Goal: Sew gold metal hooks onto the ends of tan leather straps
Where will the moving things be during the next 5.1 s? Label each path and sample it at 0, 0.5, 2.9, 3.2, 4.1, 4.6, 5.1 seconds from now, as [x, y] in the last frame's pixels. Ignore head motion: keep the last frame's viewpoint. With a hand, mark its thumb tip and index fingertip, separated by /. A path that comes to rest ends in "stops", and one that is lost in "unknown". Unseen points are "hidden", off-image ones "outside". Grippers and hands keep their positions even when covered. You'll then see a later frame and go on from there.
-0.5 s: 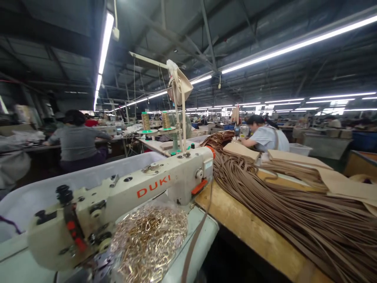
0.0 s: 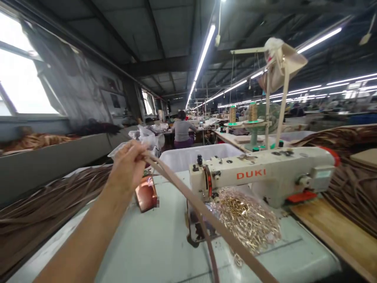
tan leather strap: [197, 203] [200, 221] hidden [183, 205] [184, 206] [183, 209] [182, 208]
gold metal snap hook: hidden hidden hidden hidden [219, 215] [217, 224] [209, 229]
metal thread snips: hidden [242, 255] hidden [243, 197] [233, 217] [234, 229] [223, 242]
left hand: [150, 143]/[143, 155] [179, 163]/[179, 160] unknown

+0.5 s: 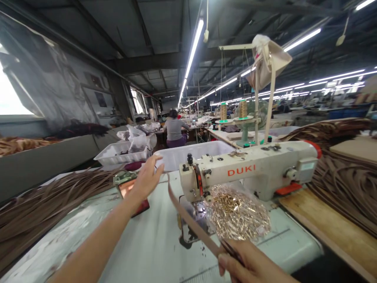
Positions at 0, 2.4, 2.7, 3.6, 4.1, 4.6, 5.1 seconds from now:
tan leather strap: [190, 222] hidden [173, 206] [174, 207] [172, 210] stops
gold metal snap hook: hidden hidden hidden [209, 213] [207, 222] [199, 228] [206, 227]
metal thread snips: [231, 251] hidden [233, 193] [223, 214] [224, 225] [213, 239] [223, 232]
right hand: [215, 258]/[219, 273] [223, 201]/[222, 201] [222, 199]/[226, 203] [210, 211]/[215, 221] [210, 219]/[210, 222] [207, 236]/[198, 229] [210, 232]/[206, 230]

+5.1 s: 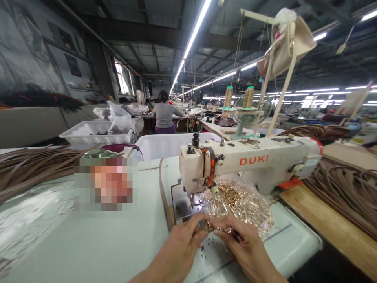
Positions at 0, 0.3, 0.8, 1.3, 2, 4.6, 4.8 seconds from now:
tan leather strap: [166, 204] [164, 204] [164, 205] [164, 206] [162, 186] hidden hidden
gold metal snap hook: [212, 226] [212, 229] [219, 233] [214, 234] [197, 216] [195, 218] [194, 217]
metal thread snips: [234, 233] [235, 237] [243, 224] [235, 245] hidden hidden hidden
left hand: [206, 231]/[211, 222] [206, 233]/[208, 227] [206, 233]/[205, 244] [206, 236]/[207, 240] [191, 217]/[193, 221] [185, 210]/[200, 205] [188, 210]/[200, 204]
right hand: [217, 233]/[212, 231] [217, 234]/[213, 232] [223, 232]/[222, 234] [217, 241]/[213, 241] [200, 217]/[205, 221] [201, 215]/[200, 215] [204, 213]/[199, 213]

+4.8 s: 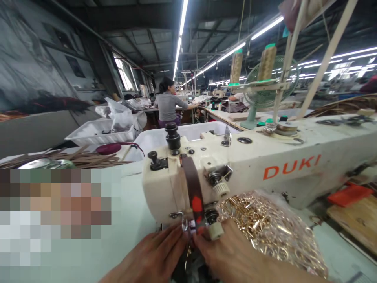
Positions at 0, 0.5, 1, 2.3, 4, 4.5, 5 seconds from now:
tan leather strap: hidden hidden hidden hidden [151, 185] [140, 200] [142, 198]
gold metal snap hook: [188, 256] [189, 252] [190, 251] [185, 247] [190, 229] [198, 227] [197, 223]
left hand: [176, 249]/[196, 237] [182, 244]/[188, 237] [181, 242]/[191, 236] [183, 228]/[192, 222] [178, 228]/[182, 224] [182, 236]/[190, 229] [182, 230]/[191, 226]
right hand: [205, 242]/[198, 243] [212, 242]/[197, 235] [214, 237]/[204, 240] [206, 252]/[195, 242] [206, 243]/[197, 241] unknown

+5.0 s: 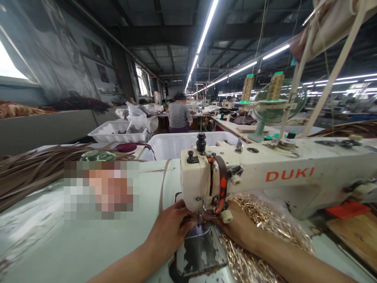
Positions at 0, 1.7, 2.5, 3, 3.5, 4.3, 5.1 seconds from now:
tan leather strap: [162, 190] [166, 189] [201, 268] [201, 255] [205, 271] [208, 269] [204, 260]
metal thread snips: hidden hidden hidden hidden outside [231, 252] [228, 248]
left hand: [194, 222]/[201, 220] [195, 221]/[200, 226] [190, 226]/[191, 232] outside outside/[207, 241] outside/[207, 250] [200, 273]/[205, 242]

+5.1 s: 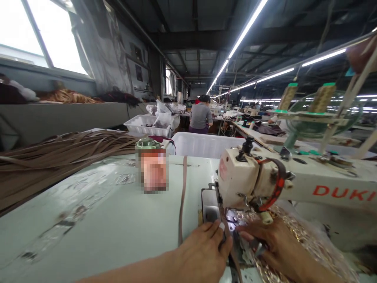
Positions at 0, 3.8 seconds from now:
tan leather strap: [233, 253] outside

